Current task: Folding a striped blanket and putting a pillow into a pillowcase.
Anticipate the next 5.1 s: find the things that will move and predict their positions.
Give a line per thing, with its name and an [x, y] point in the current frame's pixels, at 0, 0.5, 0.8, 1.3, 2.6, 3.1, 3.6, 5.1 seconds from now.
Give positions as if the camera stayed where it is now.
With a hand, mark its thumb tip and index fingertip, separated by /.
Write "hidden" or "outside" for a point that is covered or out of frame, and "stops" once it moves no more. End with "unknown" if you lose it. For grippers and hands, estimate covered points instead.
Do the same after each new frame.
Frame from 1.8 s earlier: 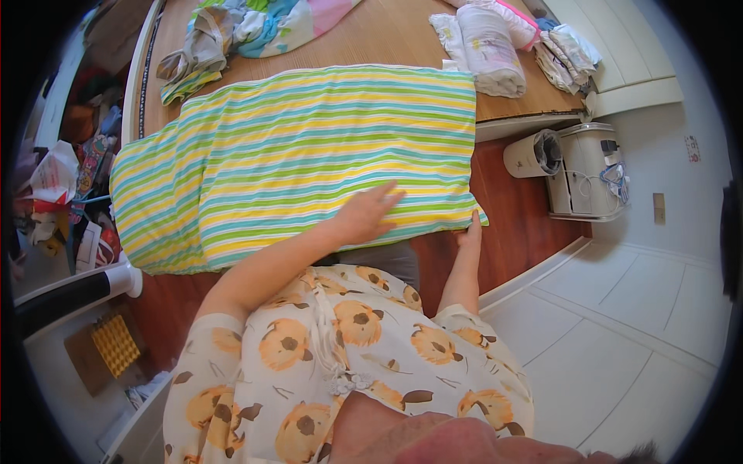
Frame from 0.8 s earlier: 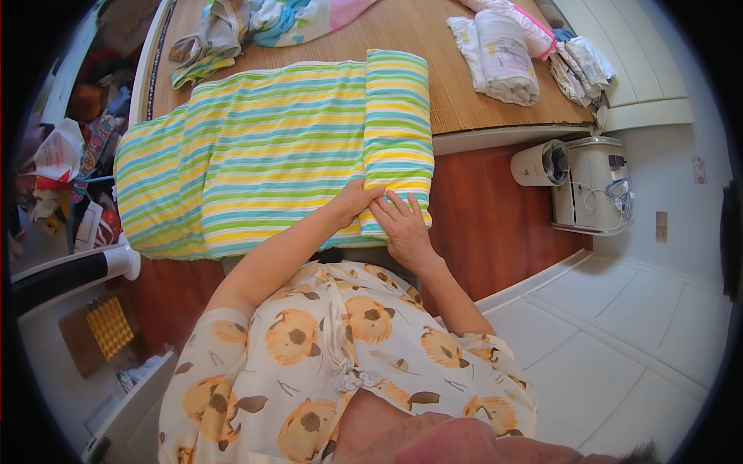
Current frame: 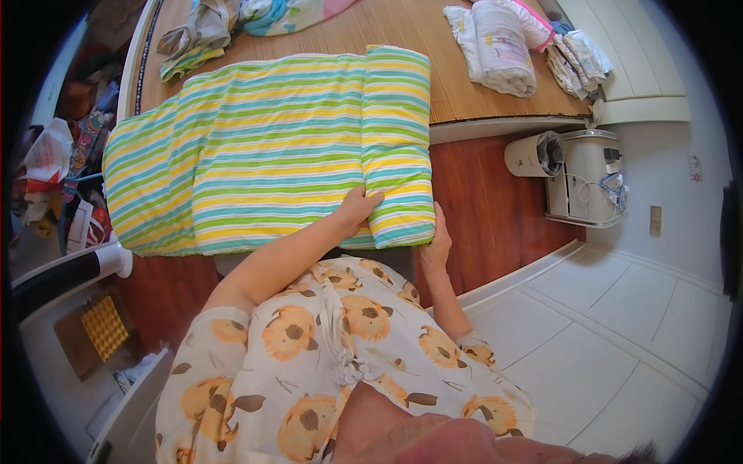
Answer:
green and yellow striped blanket: [279, 153] [282, 153] [278, 155] [278, 154] [330, 155] [324, 157] [320, 157] [264, 162]
left hand: [384, 194]/[384, 192] [402, 173]/[402, 166] [382, 196]/[379, 192] [383, 187]/[381, 180] [421, 231]/[435, 219] [415, 245]/[417, 236] [413, 260]/[422, 245] [379, 255]/[398, 221]
right hand: [419, 222]/[441, 201] [440, 215]/[452, 202] [419, 224]/[434, 208] [431, 220]/[440, 211] [487, 222]/[485, 217] [489, 223]/[467, 221] [498, 169]/[494, 164] [428, 132]/[425, 141]

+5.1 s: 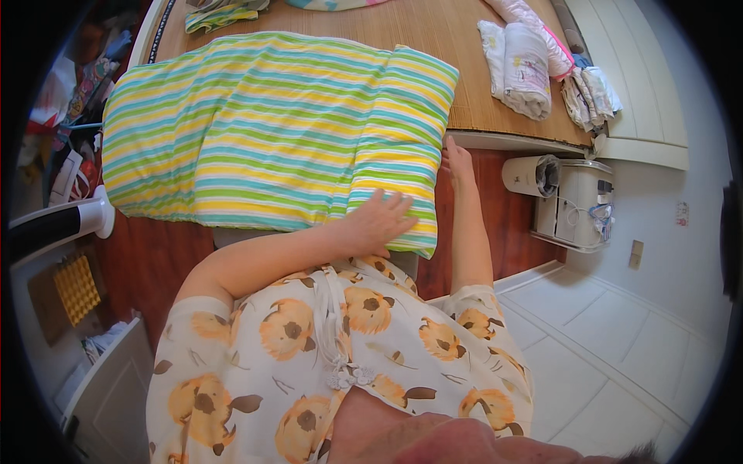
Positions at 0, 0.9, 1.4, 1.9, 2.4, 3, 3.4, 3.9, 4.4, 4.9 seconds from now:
green and yellow striped blanket: [284, 133] [309, 124] [311, 129] [286, 135] [230, 136] [230, 134] [269, 123] [300, 122] [302, 127] [300, 134]
left hand: [390, 248]/[415, 218] [401, 246]/[422, 230] [409, 209]/[409, 178] [397, 222]/[402, 189] [333, 239]/[347, 223] [293, 204]/[274, 167] [364, 188]/[355, 127] [359, 197]/[363, 166] [319, 219]/[329, 208] [368, 233]/[366, 191]
right hand: [449, 138]/[443, 146] [458, 112]/[448, 111] [463, 133]/[456, 127] [449, 178]/[453, 164] [272, 180]/[284, 146] [345, 154]/[345, 156] [444, 108]/[444, 103] [451, 155]/[447, 156] [449, 164]/[453, 164] [442, 168]/[454, 163]

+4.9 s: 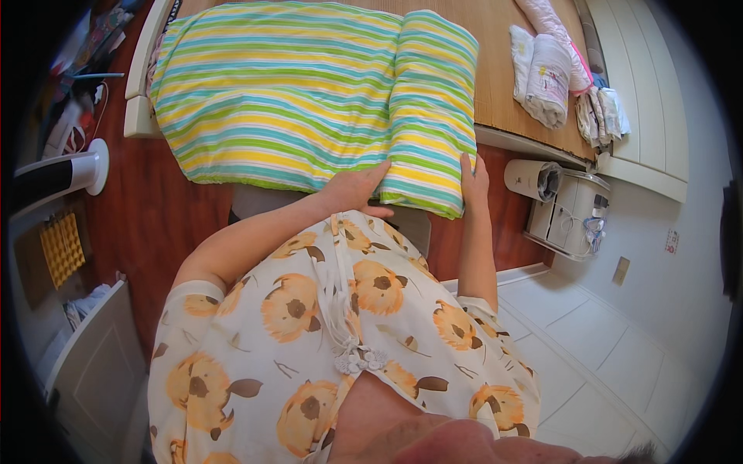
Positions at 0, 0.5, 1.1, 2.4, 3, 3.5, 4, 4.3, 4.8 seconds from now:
green and yellow striped blanket: [325, 102] [324, 100] [284, 84] [257, 89] [302, 65] [383, 39] [381, 39] [389, 50] [317, 40]
left hand: [386, 209]/[388, 168] [385, 207]/[411, 177] [300, 121]/[327, 129] [227, 138]/[206, 112] [337, 121]/[318, 85] [270, 91]/[252, 89] [314, 86]/[313, 86] [314, 83]/[304, 77] [281, 86]/[295, 87]
right hand: [460, 156]/[469, 153] [481, 186]/[475, 181] [309, 121]/[326, 85] [345, 96]/[358, 74] [402, 31]/[410, 24] [442, 42]/[463, 29] [432, 41]/[460, 27] [460, 65]/[474, 62] [290, 96]/[294, 50]

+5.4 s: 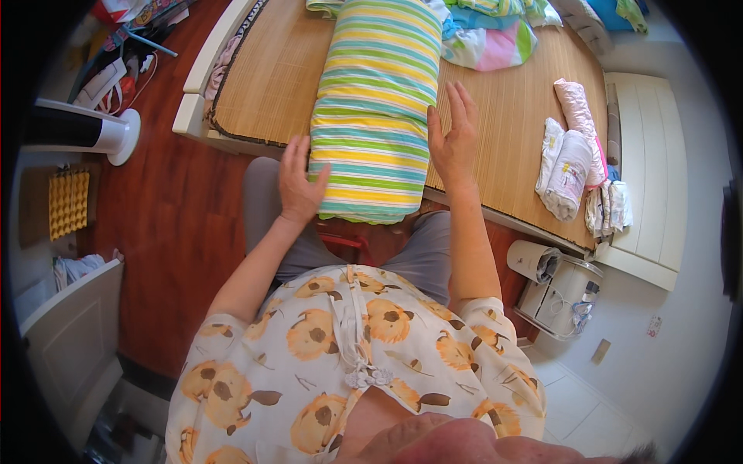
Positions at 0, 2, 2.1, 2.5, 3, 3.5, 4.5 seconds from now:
green and yellow striped blanket: [376, 107] [420, 105] [419, 103] [414, 123] [406, 133] stops
left hand: [330, 168]/[306, 139] [360, 12]/[337, 5] [362, 9]/[338, 0] [322, 62]/[319, 72] [314, 48]/[309, 57] [314, 55]/[306, 58] [285, 133]/[269, 126]
right hand: [422, 114]/[445, 86] [481, 162]/[497, 172] [480, 163]/[496, 173] [502, 158]/[513, 161] [514, 133]/[517, 140] [509, 128]/[510, 138] [488, 170]/[486, 166]

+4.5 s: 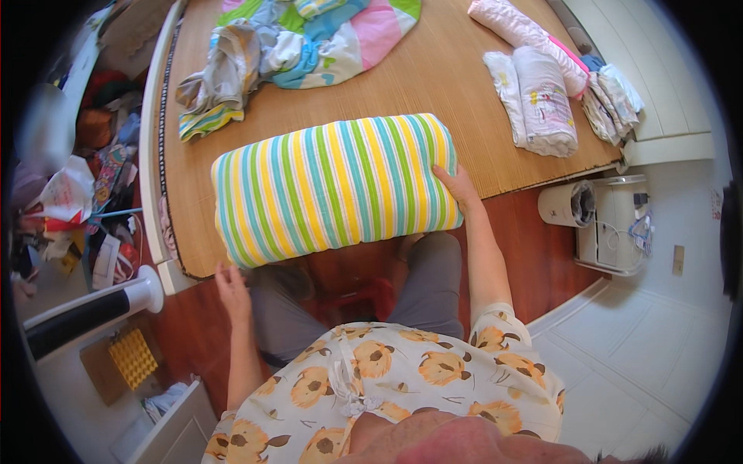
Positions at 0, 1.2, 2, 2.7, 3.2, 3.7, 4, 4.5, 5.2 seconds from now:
green and yellow striped blanket: [337, 186] [487, 116] [494, 108] stops
left hand: [231, 265]/[222, 261] [258, 235]/[241, 214] [260, 262]/[242, 248] [269, 293]/[252, 280] [213, 331]/[200, 318] [191, 371]/[179, 367] [198, 364]/[186, 357] [130, 315]/[132, 312] [96, 293]/[98, 282]
right hand: [433, 169]/[436, 160] [480, 189]/[475, 193] [365, 233]/[362, 195] [372, 246]/[367, 204] [291, 270]/[298, 247] [262, 226]/[266, 207] [234, 198]/[237, 178] [223, 287]/[234, 273] [196, 273]/[206, 258]

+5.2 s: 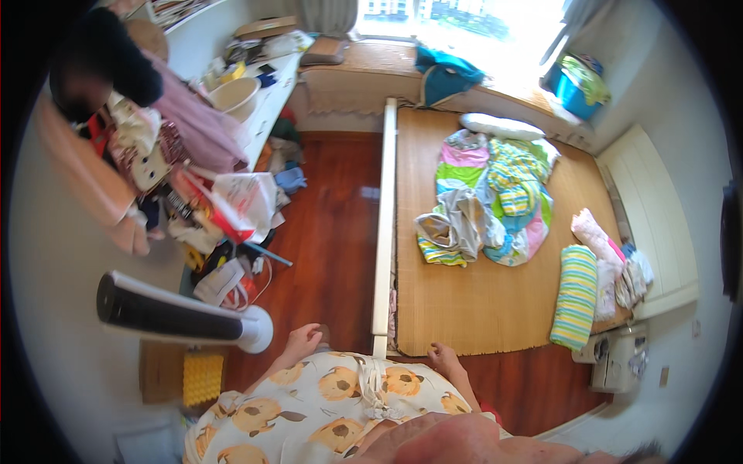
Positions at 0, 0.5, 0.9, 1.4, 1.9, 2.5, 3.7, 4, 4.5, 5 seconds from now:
gray patterned pillowcase: [455, 223] [455, 223] [455, 223] [455, 223] [455, 223] [455, 223] [455, 223] [464, 223] [445, 111] [435, 88]
left hand: [322, 334]/[319, 325] [274, 255]/[275, 249] [291, 237]/[295, 232] [299, 185]/[300, 181] [318, 122]/[316, 123] [361, 33]/[358, 39] [425, 66]/[416, 64] [426, 83]/[418, 80] [429, 95]/[438, 95] [429, 89]/[436, 88]
right hand: [431, 352]/[435, 345] [385, 331]/[392, 328] [405, 357]/[410, 360] [407, 271]/[408, 275] [408, 252]/[411, 258] [410, 236]/[412, 242] [456, 222]/[476, 227] [463, 204]/[470, 206] [433, 83]/[439, 78] [434, 88]/[439, 84]

